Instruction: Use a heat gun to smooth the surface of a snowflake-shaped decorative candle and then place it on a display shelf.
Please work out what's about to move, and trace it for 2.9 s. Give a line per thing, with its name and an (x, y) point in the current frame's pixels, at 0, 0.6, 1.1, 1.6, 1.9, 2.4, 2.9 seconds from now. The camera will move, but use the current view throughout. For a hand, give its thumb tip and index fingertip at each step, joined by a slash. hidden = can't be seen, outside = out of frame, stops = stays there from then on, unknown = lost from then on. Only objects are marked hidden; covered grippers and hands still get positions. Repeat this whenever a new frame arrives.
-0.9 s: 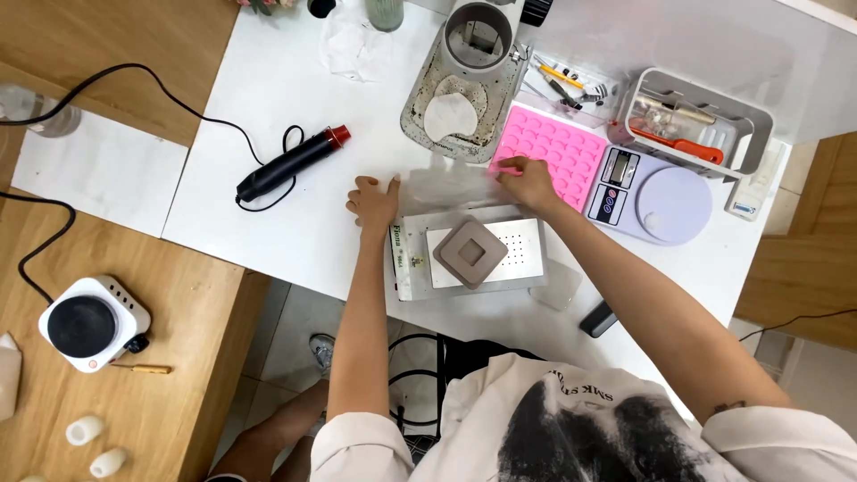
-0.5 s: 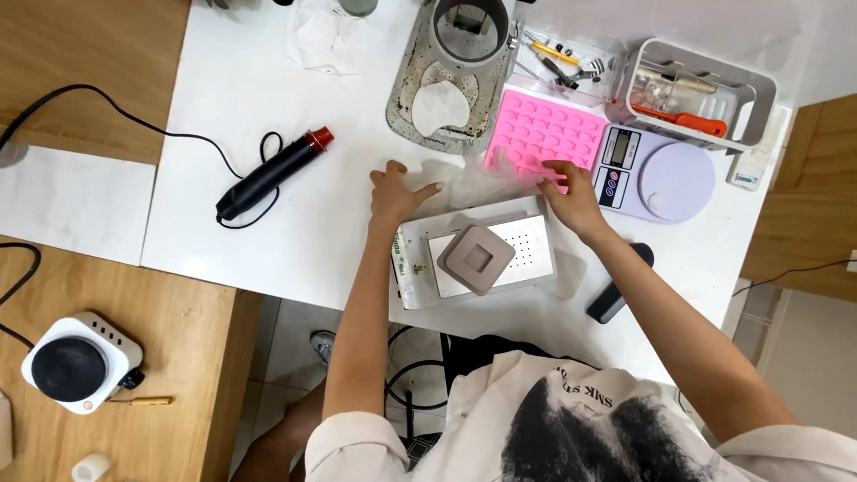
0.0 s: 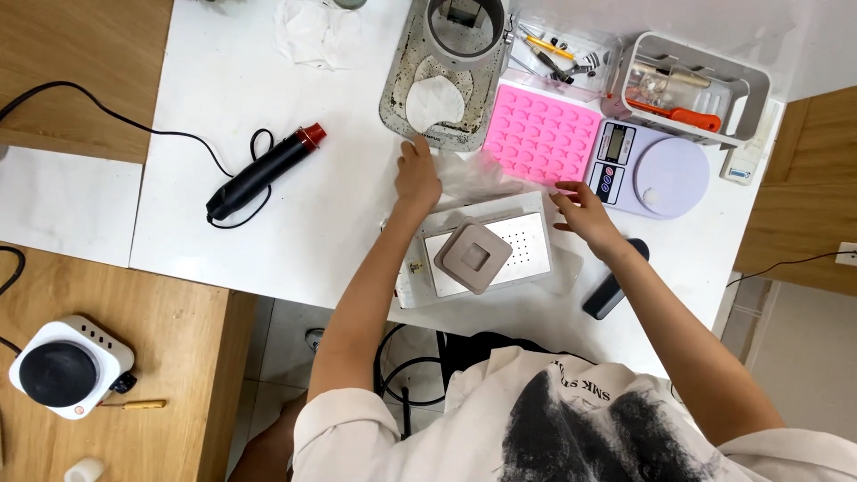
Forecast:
flat box with perforated plate and brown square mold: (473, 252) (478, 252) (428, 258) (382, 254) (408, 271) stops
small pale gray square pad: (566, 269) (566, 269) (566, 269) (566, 269) (566, 269) (590, 275) (608, 271)
left hand: (434, 180)/(421, 142) (387, 246)/(395, 255) (343, 217)/(354, 232) (304, 202)/(311, 214) (290, 224)/(291, 229) (337, 286)/(314, 262) (571, 311)/(568, 307)
right hand: (552, 193)/(556, 185) (564, 208)/(551, 212) (520, 245)/(501, 248) (474, 265)/(470, 260) (525, 295)/(532, 249) (583, 302)/(589, 251) (606, 297)/(626, 244)

